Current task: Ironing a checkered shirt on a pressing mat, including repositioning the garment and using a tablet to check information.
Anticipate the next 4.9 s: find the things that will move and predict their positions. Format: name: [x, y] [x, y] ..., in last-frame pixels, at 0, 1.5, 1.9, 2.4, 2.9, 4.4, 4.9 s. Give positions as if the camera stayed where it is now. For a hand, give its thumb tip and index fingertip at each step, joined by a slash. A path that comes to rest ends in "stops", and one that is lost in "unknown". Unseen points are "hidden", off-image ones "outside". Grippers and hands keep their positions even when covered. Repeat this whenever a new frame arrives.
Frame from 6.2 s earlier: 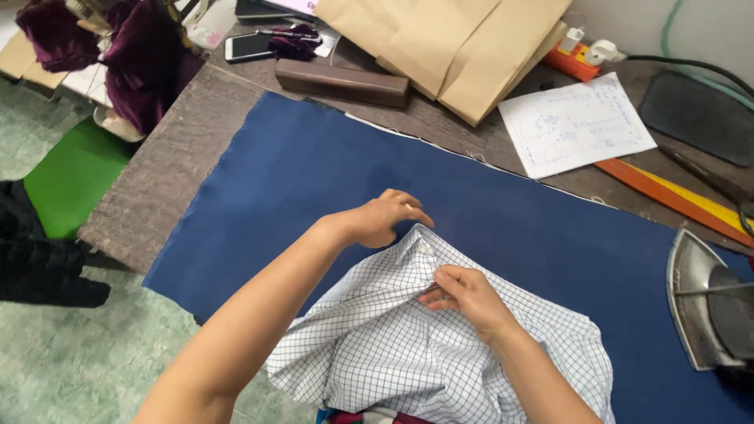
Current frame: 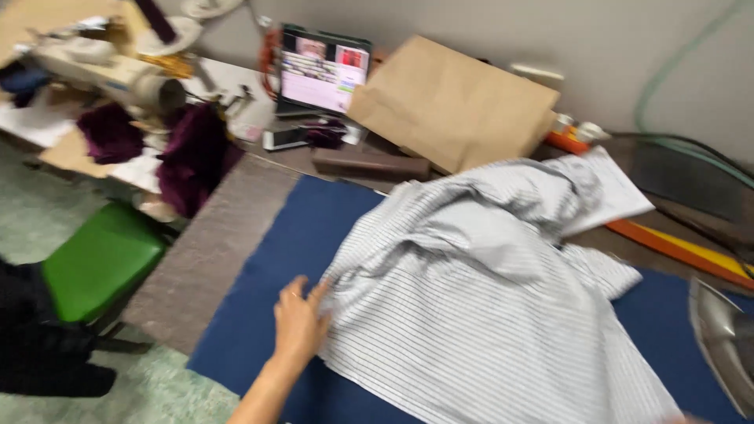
white checkered shirt: [471, 289] [486, 293] [494, 291] [509, 292] [505, 291] [492, 293] [484, 295]
left hand: [328, 317]/[329, 283] [434, 287]/[440, 278] [439, 272]/[441, 267] [431, 278]/[444, 263] [331, 288]/[311, 264] [368, 299]/[372, 284] [390, 298]/[370, 282]

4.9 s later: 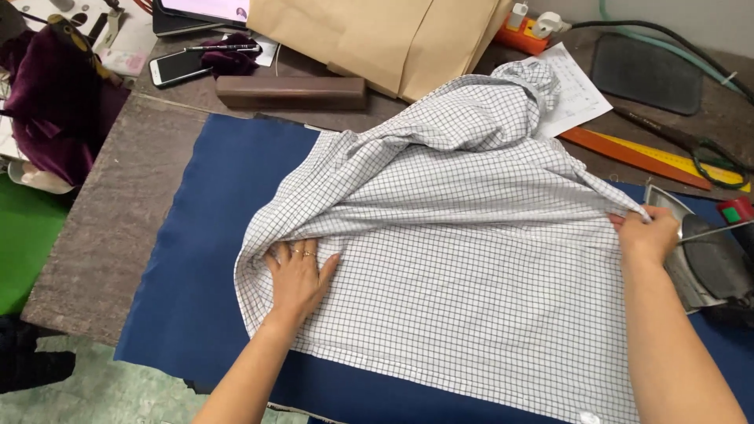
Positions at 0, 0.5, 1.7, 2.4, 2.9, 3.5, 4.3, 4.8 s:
white checkered shirt: [442, 236] [443, 238] [461, 224] [451, 232] stops
steam iron with red button: [710, 259] [710, 259] [710, 259] [732, 260] [738, 265] [597, 266] [625, 286] [572, 270]
left hand: [337, 256]/[314, 240] [335, 262]/[319, 240] [437, 250]/[428, 216] [432, 251]/[423, 219] [426, 254]/[418, 227] [425, 249]/[420, 223] [479, 258]/[469, 225] [453, 242]/[429, 216]
right hand: [632, 216]/[635, 208] [632, 217]/[634, 218] [543, 268]/[562, 245] [750, 243]/outside [730, 227]/[749, 257] [598, 275]/[603, 262] [619, 292]/[638, 277] [551, 272]/[575, 266]

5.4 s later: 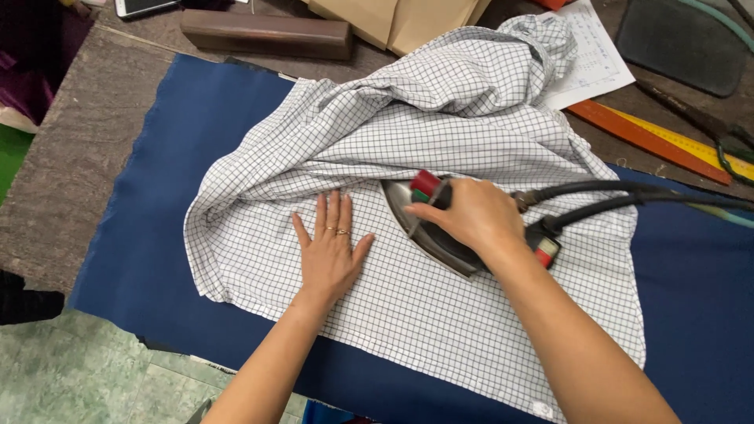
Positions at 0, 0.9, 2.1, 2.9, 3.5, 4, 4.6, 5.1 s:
steam iron with red button: [454, 226] [613, 300] [525, 316] [430, 316] [611, 393] [619, 394] [528, 368] [408, 325]
left hand: [375, 233]/[349, 197] [372, 240]/[347, 199] [351, 249]/[327, 209] [324, 248]/[309, 214] [326, 254]/[308, 216] [366, 280]/[354, 242] [305, 275]/[281, 238] [299, 270]/[277, 237]
right hand: [407, 212]/[451, 220] [575, 285]/[614, 300] [496, 322]/[526, 311] [398, 345]/[434, 322] outside/[625, 423] outside/[626, 396] [512, 390]/[532, 359] [388, 342]/[415, 319]

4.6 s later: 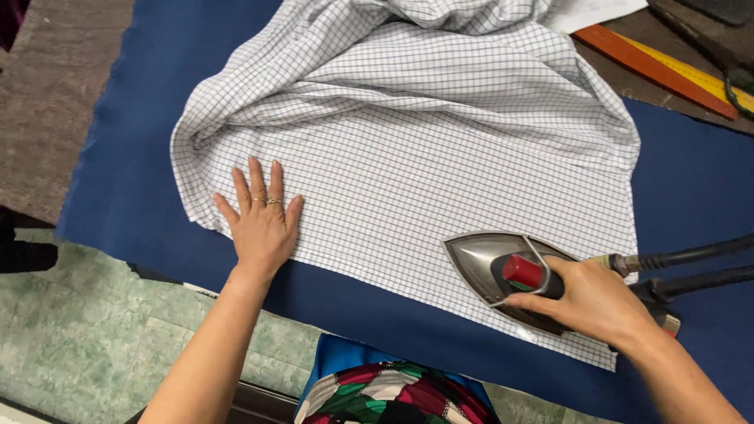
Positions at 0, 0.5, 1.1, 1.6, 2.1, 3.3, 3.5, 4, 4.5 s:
steam iron with red button: [524, 283] [409, 239] [273, 200] [264, 189] [370, 185] [389, 143] [372, 142] [333, 146] [329, 145]
left hand: [301, 199]/[276, 162] [295, 196]/[271, 161] [131, 197]/[127, 169] [157, 145]/[166, 125] [194, 155]/[200, 136] [286, 145]/[274, 120] [287, 147]/[268, 118] [266, 128]/[259, 119] [265, 134]/[259, 117]
right hand: [508, 303]/[528, 278] [385, 254]/[413, 237] [244, 214]/[281, 189] [223, 214]/[276, 202] [339, 208]/[371, 191] [372, 154]/[397, 152] [351, 149]/[382, 152] [312, 151]/[346, 155] [305, 153]/[341, 155]

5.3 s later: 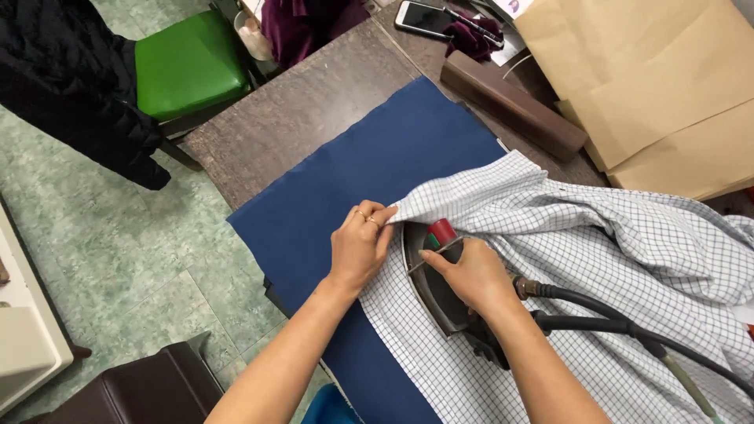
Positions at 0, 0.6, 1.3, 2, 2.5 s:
white checkered shirt: [560, 289] [538, 297] [532, 286] [537, 294] [579, 304]
steam iron with red button: [448, 280] [449, 299] [423, 303] [425, 325] [467, 298]
left hand: [391, 224]/[393, 212] [362, 267]/[349, 263] [357, 270]/[349, 277] [357, 267]/[346, 280] [350, 270]/[343, 273]
right hand: [425, 256]/[449, 267] [422, 290]/[453, 301] [402, 299]/[430, 307] [405, 330]/[437, 322] [444, 291]/[483, 306]

